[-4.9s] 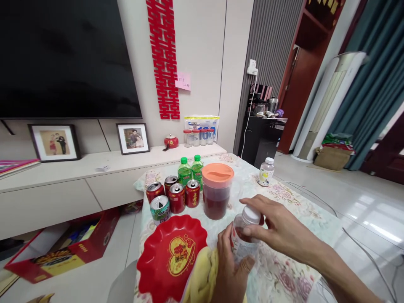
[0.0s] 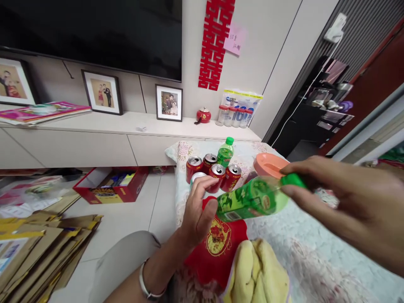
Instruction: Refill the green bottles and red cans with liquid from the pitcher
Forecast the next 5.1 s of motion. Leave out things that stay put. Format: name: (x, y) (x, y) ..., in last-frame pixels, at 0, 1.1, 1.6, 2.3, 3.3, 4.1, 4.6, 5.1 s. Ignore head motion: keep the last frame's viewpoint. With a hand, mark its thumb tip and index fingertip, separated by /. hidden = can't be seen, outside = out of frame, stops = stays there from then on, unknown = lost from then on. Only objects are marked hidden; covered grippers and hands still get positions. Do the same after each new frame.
green plastic bottle: (252, 199) (235, 194) (235, 202) (232, 201) (226, 204) (229, 203) (231, 202) (234, 204)
green bottle cap: (293, 182) (245, 177) (248, 186) (247, 181) (279, 233) stops
clear pitcher with orange lid: (268, 171) (268, 171) (268, 171) (268, 171) (268, 171) (277, 190) (299, 200) (296, 200)
left hand: (214, 197)/(218, 182) (241, 209)/(233, 180) (238, 215)/(236, 195) (238, 216)/(235, 195) (239, 212)/(231, 189) (241, 211)/(232, 185) (239, 212)/(235, 186) (240, 214)/(237, 187)
right hand: (292, 192)/(286, 184) (241, 179)/(241, 179) (251, 188)/(240, 193) (256, 182)/(241, 179) (292, 198)/(290, 195) (313, 185)/(320, 207) (339, 187)/(357, 212) (343, 182)/(356, 209)

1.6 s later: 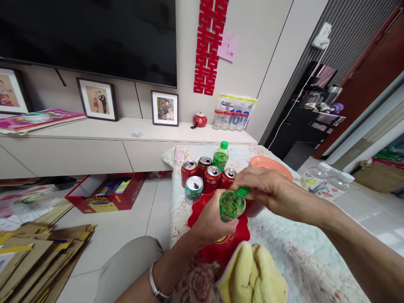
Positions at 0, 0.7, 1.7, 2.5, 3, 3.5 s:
green plastic bottle: (231, 206) (229, 205) (223, 208) (225, 208) (228, 207) (230, 208)
green bottle cap: (242, 190) (240, 185) (277, 237) stops
clear pitcher with orange lid: (268, 175) (268, 175) (268, 175) (271, 193) (292, 203) (288, 203)
left hand: (234, 220)/(232, 200) (234, 221)/(231, 200) (234, 217)/(226, 193) (236, 216)/(227, 190) (234, 217)/(230, 190) (235, 219)/(232, 191)
right hand: (244, 192)/(234, 198) (249, 186)/(233, 184) (288, 200)/(286, 198) (307, 187)/(315, 209) (330, 189)/(349, 213) (332, 183)/(348, 210)

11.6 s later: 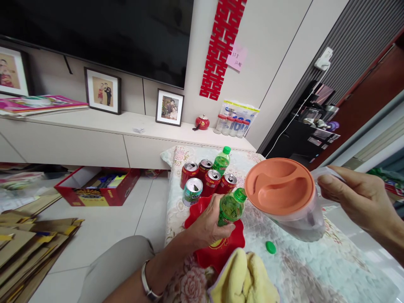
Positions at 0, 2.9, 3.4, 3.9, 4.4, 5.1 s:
right hand: (317, 178)/(319, 191) (318, 177)/(312, 183) stops

